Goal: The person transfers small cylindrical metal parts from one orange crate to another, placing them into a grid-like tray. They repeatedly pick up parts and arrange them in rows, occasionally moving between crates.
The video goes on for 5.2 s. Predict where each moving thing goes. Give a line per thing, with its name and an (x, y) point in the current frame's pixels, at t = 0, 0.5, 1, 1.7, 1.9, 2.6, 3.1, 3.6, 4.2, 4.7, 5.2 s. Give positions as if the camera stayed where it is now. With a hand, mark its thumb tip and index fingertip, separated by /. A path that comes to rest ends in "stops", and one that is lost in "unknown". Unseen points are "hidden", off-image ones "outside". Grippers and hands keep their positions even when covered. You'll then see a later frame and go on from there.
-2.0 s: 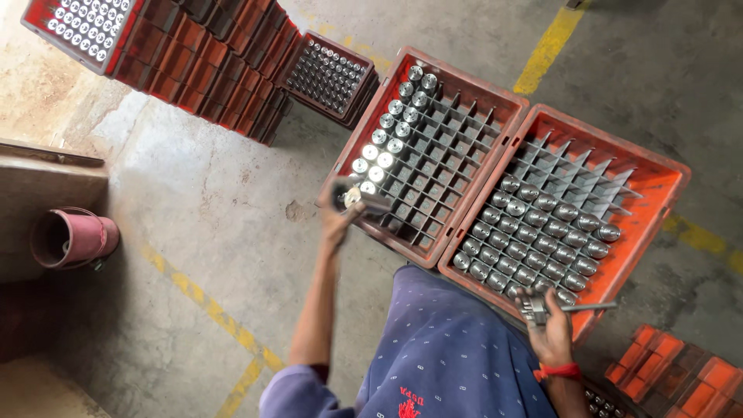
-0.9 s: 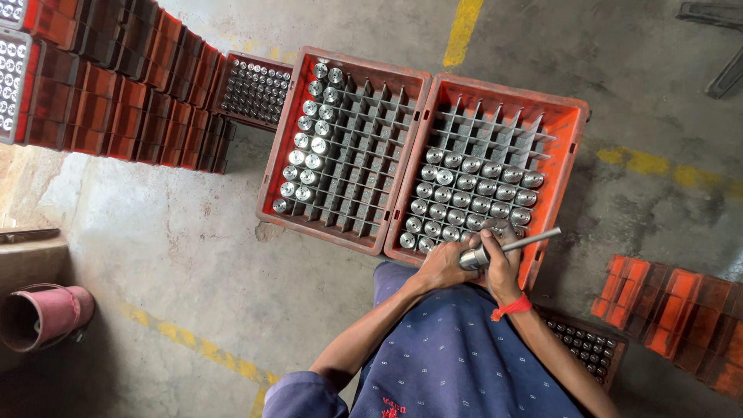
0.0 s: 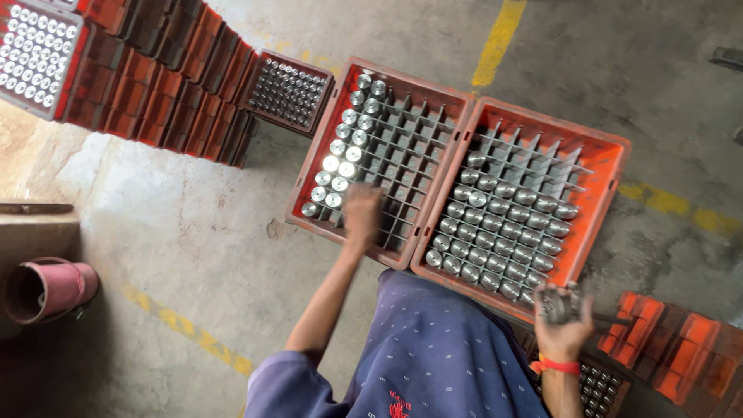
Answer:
toothed metal gauge with rod handle: (560, 307) (520, 284) (525, 295) (521, 277) (536, 271) (557, 298) (523, 281) (513, 272) (544, 293) (564, 309) (553, 307)
steel cylinder part: (310, 209) (312, 205) (313, 201) (495, 280) (496, 274) (482, 144) stops
steel cylinder part: (333, 200) (333, 200) (333, 200) (333, 200) (333, 200) (333, 200) (333, 202) (463, 254) (509, 293) (488, 129) (488, 127)
left hand: (377, 197)/(380, 189) (315, 209)/(302, 201) (324, 212)/(311, 189) (495, 294)/(496, 260) (499, 292)/(492, 262) (428, 191)/(427, 177) (341, 209)/(328, 194) (468, 262)/(461, 243) (507, 315)/(505, 289) (469, 147)/(490, 111) (351, 217)/(344, 188)
right hand: (589, 296)/(574, 291) (521, 264)/(507, 272) (527, 275)/(518, 278) (512, 255)/(513, 252) (536, 251)/(540, 247) (582, 283)/(570, 281) (527, 264)/(514, 269) (510, 250)/(508, 244) (550, 276)/(549, 268) (573, 288)/(572, 283) (576, 290)/(559, 289)

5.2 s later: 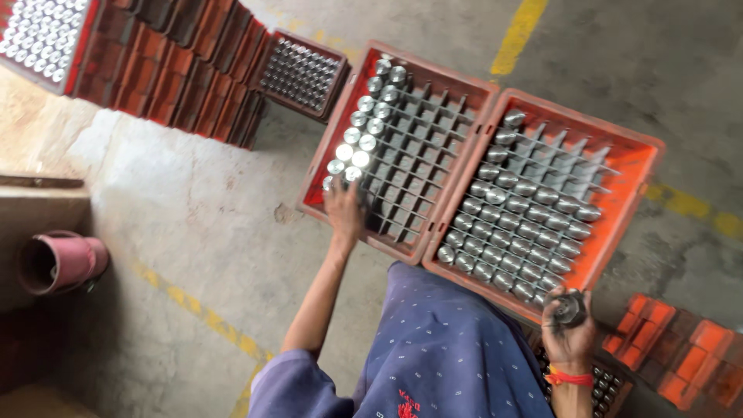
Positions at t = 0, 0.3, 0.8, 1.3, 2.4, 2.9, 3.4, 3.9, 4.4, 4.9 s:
toothed metal gauge with rod handle: (567, 310) (526, 280) (511, 278) (536, 295) (552, 320) (533, 298) (516, 305) (520, 264) (552, 275) (566, 276)
steel cylinder part: (330, 183) (321, 193) (411, 215) (514, 299) (517, 164) stops
steel cylinder part: (353, 174) (353, 174) (353, 174) (353, 174) (353, 174) (353, 174) (350, 188) (485, 271) (501, 268) (522, 146)
left hand: (363, 207)/(356, 177) (335, 185)/(327, 175) (430, 221)/(425, 223) (517, 316)/(513, 286) (468, 218)/(477, 200) (358, 197)/(349, 179) (360, 196)/(346, 179) (488, 287)/(488, 268) (509, 286)/(504, 255) (497, 167)/(520, 145)
right hand: (592, 294)/(574, 292) (534, 262)/(519, 264) (510, 261)/(504, 259) (529, 274)/(530, 267) (558, 300)/(554, 295) (546, 276)/(525, 280) (519, 283)/(506, 283) (517, 243)/(519, 236) (555, 256)/(555, 248) (570, 258)/(572, 251)

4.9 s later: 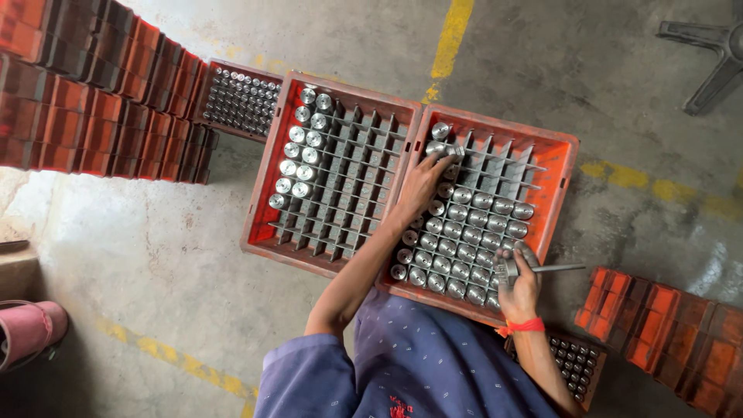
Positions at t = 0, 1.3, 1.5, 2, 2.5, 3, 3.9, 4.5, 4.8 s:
toothed metal gauge with rod handle: (517, 269) (477, 262) (479, 272) (488, 267) (540, 262) (519, 277) (478, 263) (516, 260) (516, 270)
steel cylinder part: (276, 201) (432, 262) (455, 282) (464, 278) (459, 137) stops
steel cylinder part: (301, 190) (301, 190) (301, 190) (301, 190) (301, 190) (301, 190) (443, 271) (449, 243) (468, 176)
left hand: (436, 175)/(452, 152) (439, 272)/(437, 257) (463, 300)/(459, 285) (471, 297)/(465, 282) (438, 155)/(458, 120) (323, 191)/(308, 175) (449, 283)/(445, 268) (463, 258)/(451, 228) (450, 188)/(474, 163)
right hand: (517, 252)/(518, 244) (471, 243)/(471, 237) (473, 254)/(472, 248) (481, 249)/(482, 242) (544, 240)/(546, 233) (520, 255)/(520, 248) (472, 244)/(471, 237) (516, 241)/(517, 233) (515, 250)/(516, 243)

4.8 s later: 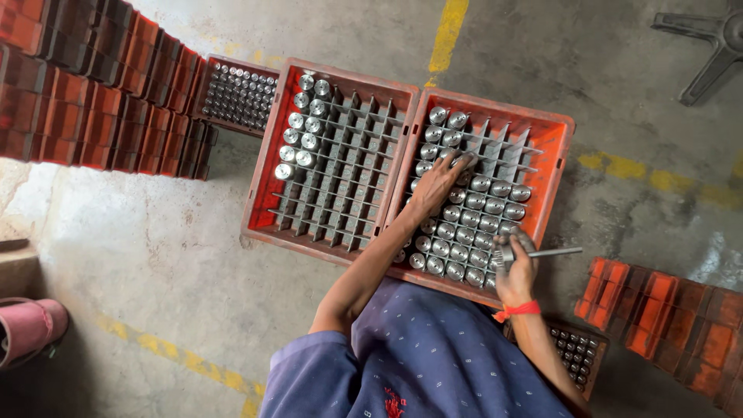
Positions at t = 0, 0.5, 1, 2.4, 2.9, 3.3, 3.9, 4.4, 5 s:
toothed metal gauge with rod handle: (514, 255) (513, 267) (496, 271) (519, 253) (514, 262) (509, 276) (477, 256) (532, 248) (510, 264)
steel cylinder part: (283, 172) (283, 168) (269, 188) (470, 145) stops
steel cylinder part: (304, 158) (304, 158) (304, 158) (304, 158) (305, 156) (291, 171) (455, 264) (446, 191) (487, 126)
left hand: (448, 175)/(472, 150) (299, 173)/(272, 155) (294, 189)/(274, 178) (451, 158)/(476, 131) (320, 161)/(298, 141) (308, 170)/(287, 156) (462, 278)/(460, 256) (456, 204)/(442, 178) (407, 168)/(401, 154)
right hand: (513, 236)/(515, 229) (509, 248)/(509, 242) (489, 254)/(488, 247) (517, 234)/(518, 226) (512, 242)/(511, 235) (503, 255)/(503, 247) (473, 236)/(474, 230) (532, 230)/(534, 223) (509, 245)/(508, 240)

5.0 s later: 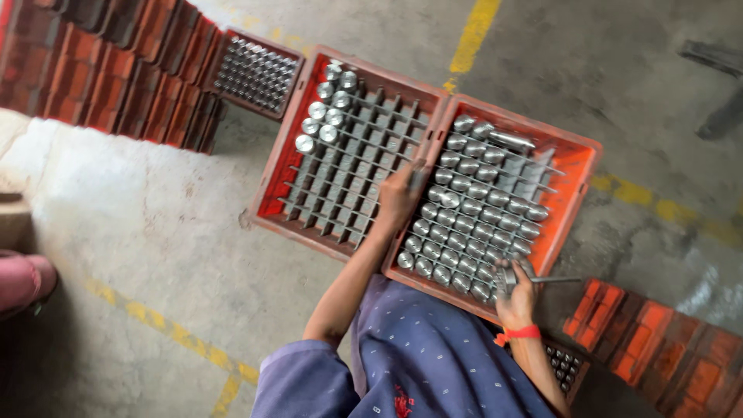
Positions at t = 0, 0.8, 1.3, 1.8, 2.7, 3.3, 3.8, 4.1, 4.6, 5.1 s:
toothed metal gauge with rod handle: (514, 280) (498, 277) (488, 274) (540, 257) (533, 168) (531, 208) (493, 279) (489, 279) (508, 271) (499, 282)
steel cylinder part: (304, 144) (344, 191) (465, 280) (470, 211) (506, 179) stops
steel cylinder part: (329, 134) (329, 134) (329, 134) (329, 134) (329, 134) (329, 134) (335, 135) (371, 176) (477, 282) (479, 287)
left hand: (424, 172)/(421, 158) (332, 193)/(342, 178) (472, 291)/(472, 266) (479, 228)/(468, 198) (389, 241)/(389, 230) (363, 201)/(358, 189) (346, 142)/(332, 121) (404, 181)/(394, 184) (479, 293)/(481, 276) (481, 305)/(480, 283)
right hand: (516, 261)/(515, 255) (494, 260)/(493, 253) (483, 254)/(485, 248) (541, 240)/(542, 232) (536, 143)/(535, 141) (539, 187)/(543, 183) (496, 261)/(497, 255) (489, 260)/(489, 254) (504, 249)/(507, 242) (495, 260)/(496, 255)

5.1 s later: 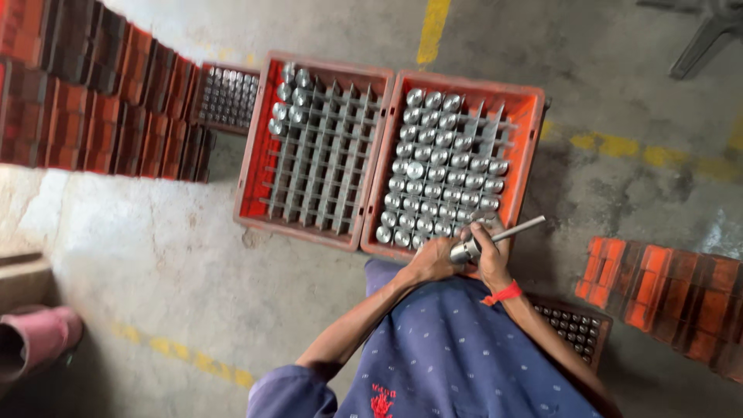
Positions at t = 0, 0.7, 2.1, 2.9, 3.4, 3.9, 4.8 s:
toothed metal gauge with rod handle: (481, 244) (523, 227) (491, 245) (476, 230) (560, 231) (530, 246) (499, 239)
steel cylinder part: (461, 252) (473, 230) (485, 147) stops
steel cylinder part: (277, 127) (277, 127) (272, 149) (454, 242) (480, 193) (505, 150) (505, 150)
steel cylinder part: (298, 115) (298, 115) (298, 115) (298, 115) (298, 115) (298, 115) (336, 159)
left hand: (469, 271)/(466, 251) (483, 248)/(478, 217) (290, 156)/(273, 142) (462, 261)/(461, 238) (489, 208)/(476, 186) (432, 147)/(431, 132) (326, 159)/(336, 157)
right hand: (473, 224)/(473, 219) (525, 208)/(527, 202) (489, 227)/(489, 220) (470, 213)/(469, 208) (564, 211)/(568, 206) (535, 222)/(537, 218) (498, 224)/(500, 217)

